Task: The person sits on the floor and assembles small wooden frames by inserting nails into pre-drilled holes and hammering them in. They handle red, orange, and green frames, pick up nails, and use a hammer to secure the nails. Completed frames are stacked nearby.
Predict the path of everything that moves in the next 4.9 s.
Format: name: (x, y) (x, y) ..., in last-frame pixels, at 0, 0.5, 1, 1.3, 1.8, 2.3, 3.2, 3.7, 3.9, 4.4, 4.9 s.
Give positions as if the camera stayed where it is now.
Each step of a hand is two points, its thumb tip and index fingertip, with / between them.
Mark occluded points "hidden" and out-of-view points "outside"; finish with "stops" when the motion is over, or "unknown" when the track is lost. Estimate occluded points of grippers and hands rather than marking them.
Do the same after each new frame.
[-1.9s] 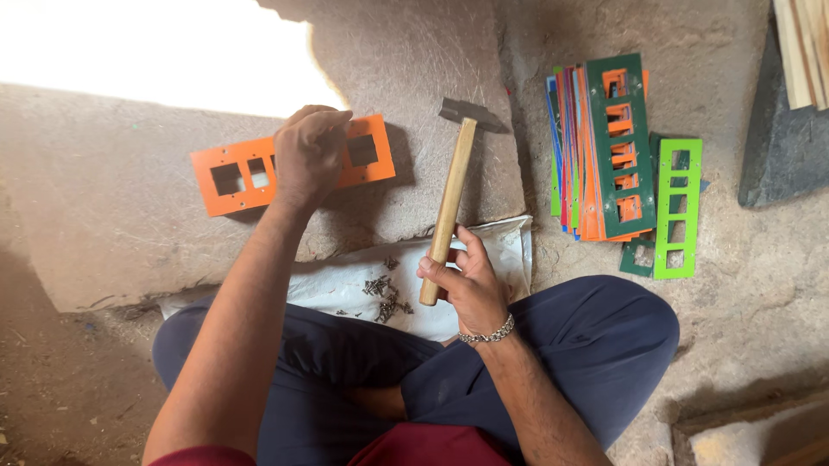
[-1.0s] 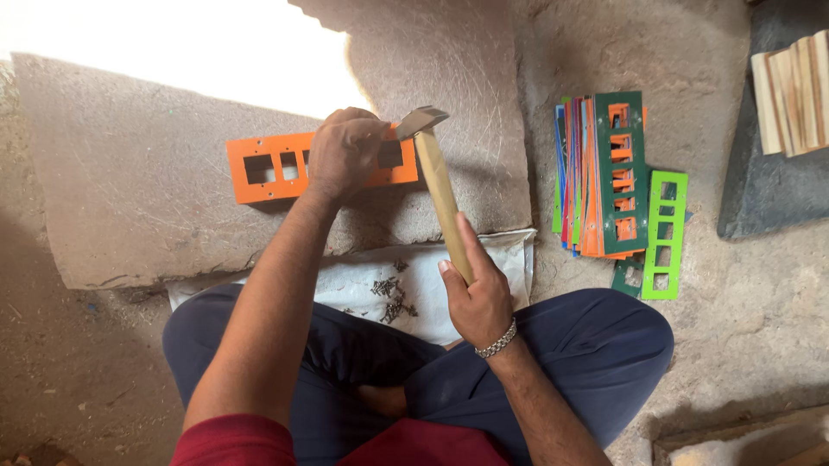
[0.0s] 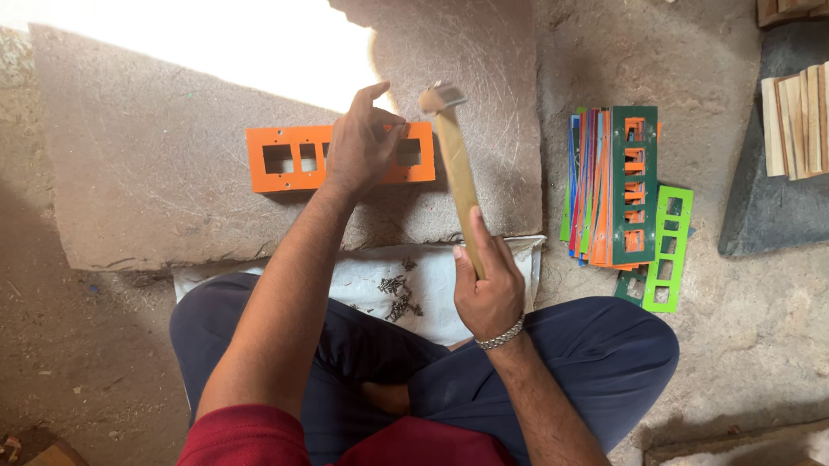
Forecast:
wooden-handled hammer: (459, 171) (469, 153) (456, 157) (443, 179) (488, 218) (481, 212) (487, 219) (490, 221) (492, 220) (407, 211) (359, 170)
left hand: (402, 128)/(384, 85) (380, 124)/(368, 70) (382, 123)/(378, 78) (382, 118)/(376, 77) (389, 124)/(380, 89) (392, 285)/(398, 270) (272, 123)/(278, 117) (292, 121)/(291, 126) (296, 125)/(297, 127) (309, 125)/(306, 126) (301, 127)/(268, 100)
right hand: (456, 248)/(476, 206) (471, 237)/(494, 189) (465, 232)/(479, 189) (457, 242)/(466, 204) (477, 255)/(495, 217) (474, 247)/(489, 210) (478, 255)/(492, 218) (489, 247)/(489, 215) (485, 248)/(495, 209) (419, 277)/(432, 225) (382, 234)/(380, 182)

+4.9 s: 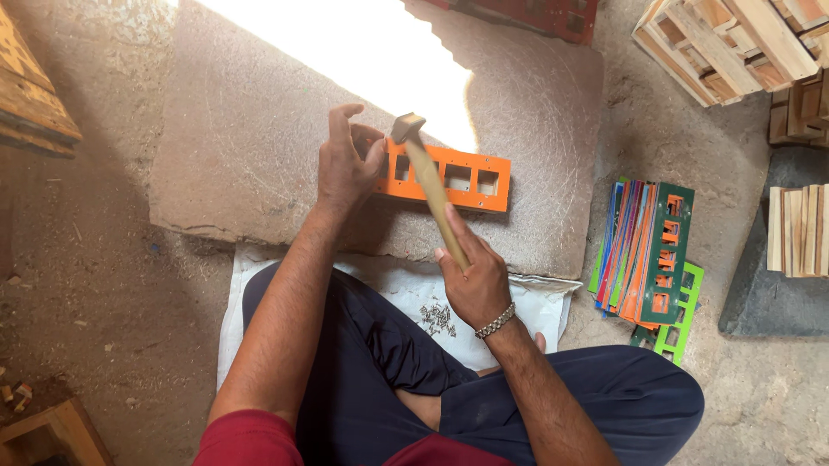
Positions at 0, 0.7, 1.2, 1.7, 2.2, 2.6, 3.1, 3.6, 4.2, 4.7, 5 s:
wooden-handled hammer: (433, 189) (423, 185) (644, 141) (479, 143) (500, 244) (513, 248) (530, 191) (507, 256) (500, 240) stops
orange-faced wooden frame: (425, 172) (425, 172) (425, 172) (425, 172) (422, 172) (412, 169) (416, 169) (410, 166) (396, 180) (386, 155) (383, 174)
left hand: (379, 139)/(360, 110) (378, 141)/(356, 109) (356, 147)/(344, 107) (357, 144)/(346, 106) (372, 140)/(363, 119) (438, 206)/(431, 137) (446, 189)/(440, 135) (436, 191)/(436, 131) (408, 198)/(416, 143) (397, 171)/(405, 129) (401, 193)/(407, 148)
right hand: (439, 252)/(451, 204) (437, 252)/(447, 204) (538, 233)/(581, 191) (457, 232)/(485, 201) (483, 290)/(510, 253) (483, 280)/(517, 249) (502, 256)/(532, 218) (483, 291)/(516, 259) (475, 266)/(500, 240) stops

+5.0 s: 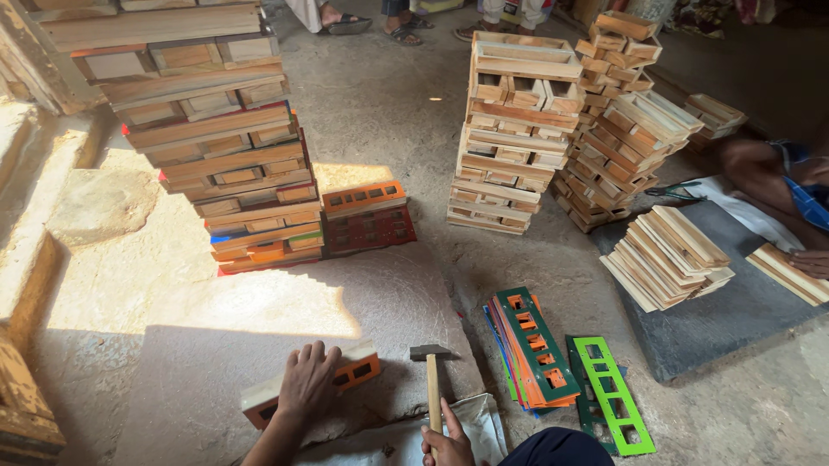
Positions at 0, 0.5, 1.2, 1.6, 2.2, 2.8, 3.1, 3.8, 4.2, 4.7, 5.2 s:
wooden-handled hammer: (434, 393) (407, 382) (372, 382) (418, 387) (449, 411) (449, 411) (422, 369) (413, 367) (443, 398) (436, 400) (436, 400)
orange-faced wooden frame: (311, 382) (312, 375) (315, 375) (314, 375) (312, 378) (324, 360) (338, 365) (338, 365) (330, 380) (325, 371) (329, 382)
left hand: (337, 393)/(327, 355) (344, 384)/(321, 370) (349, 385)/(325, 369) (347, 380)/(324, 365) (351, 402)/(344, 417) (318, 375)/(319, 355) (340, 375)/(323, 370) (339, 367)/(330, 363) (340, 393)/(328, 353) (332, 402)/(325, 357) outside/(371, 444)
right hand: (418, 427)/(439, 394) (414, 436)/(420, 390) (397, 434)/(392, 391) (417, 433)/(426, 386) (437, 428)/(454, 396) (437, 432)/(455, 401) (427, 426)/(440, 381) (416, 417)/(431, 374) (427, 410)/(450, 382) (456, 388)/(477, 351) (481, 386)/(489, 357)

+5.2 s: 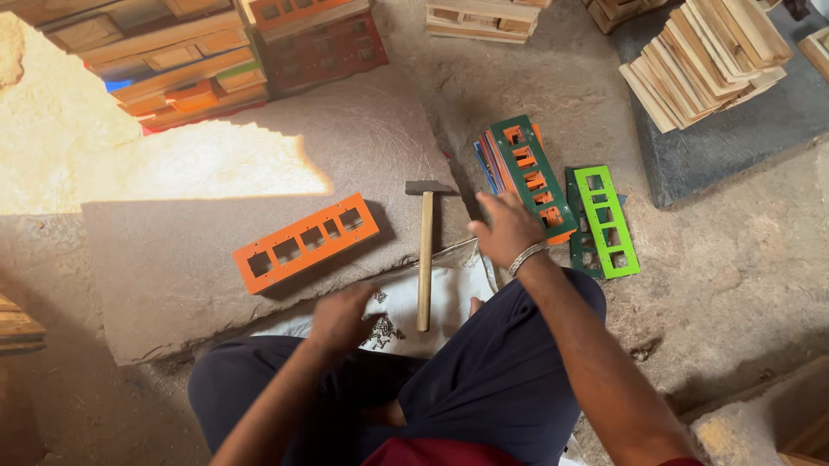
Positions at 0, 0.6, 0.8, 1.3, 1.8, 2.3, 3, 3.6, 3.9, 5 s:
wooden-handled hammer: (426, 249) (427, 242) (427, 246) (423, 247) (421, 245) (423, 251) (430, 234) (430, 231) (430, 231) (382, 225)
left hand: (381, 318)/(365, 289) (389, 323)/(382, 322) (390, 317)/(381, 317) (356, 267)/(362, 255) (322, 215)/(321, 211) (339, 218)/(334, 216) (346, 214)/(344, 214) (345, 213)/(343, 203) (345, 214)/(331, 193) (350, 210)/(320, 185)
right hand: (471, 229)/(480, 198) (405, 285)/(437, 245) (408, 276)/(429, 256) (402, 268)/(415, 264) (400, 272)/(412, 273) (404, 281)/(414, 280) (424, 255)/(418, 253) (424, 253)/(420, 243) (424, 254)/(423, 240) (405, 277)/(404, 234)

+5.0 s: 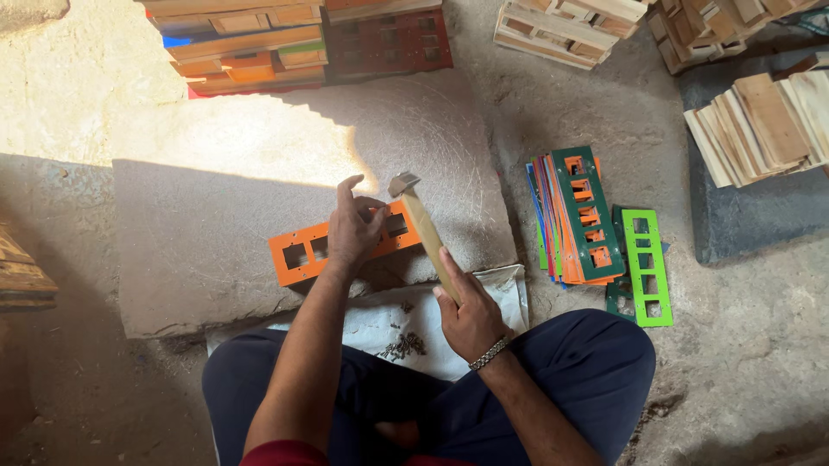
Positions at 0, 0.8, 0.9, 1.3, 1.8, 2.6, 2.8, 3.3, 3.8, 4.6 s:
left hand: (385, 210)/(360, 179) (386, 210)/(360, 180) (385, 209)/(361, 180) (384, 209)/(359, 178) (383, 209)/(359, 177) (394, 209)/(388, 211) (393, 207)/(387, 210) stops

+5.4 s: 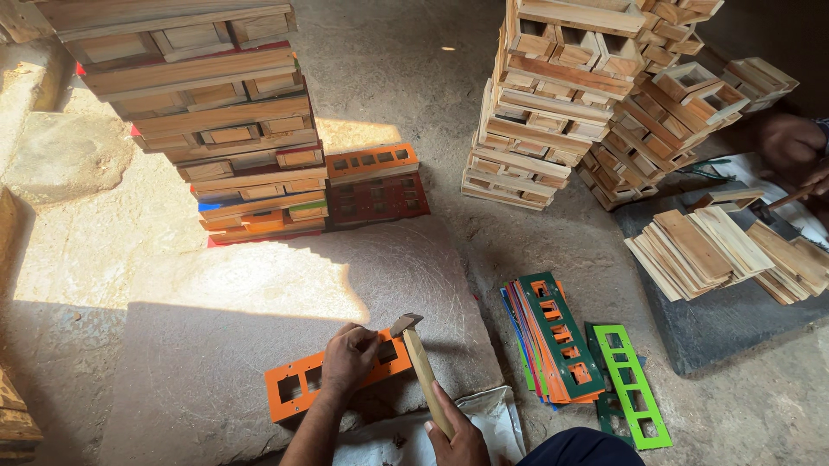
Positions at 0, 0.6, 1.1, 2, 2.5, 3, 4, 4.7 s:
wooden-handled hammer: (424, 373) (420, 374) (417, 372) (410, 368) (415, 365) (414, 359) (502, 283) (420, 356)
left hand: (378, 339)/(374, 339) (378, 340)/(377, 336) (378, 338)/(376, 332) (378, 337)/(358, 305) (376, 335)/(355, 304) (377, 338)/(354, 303) (359, 339)/(347, 305) (364, 333)/(356, 313)
right hand: (431, 424)/(438, 381) (430, 426)/(434, 385) (429, 424)/(431, 384) (426, 422)/(427, 379) (431, 423)/(431, 376) (431, 421)/(431, 375) (481, 384)/(511, 346) (435, 414)/(432, 368)

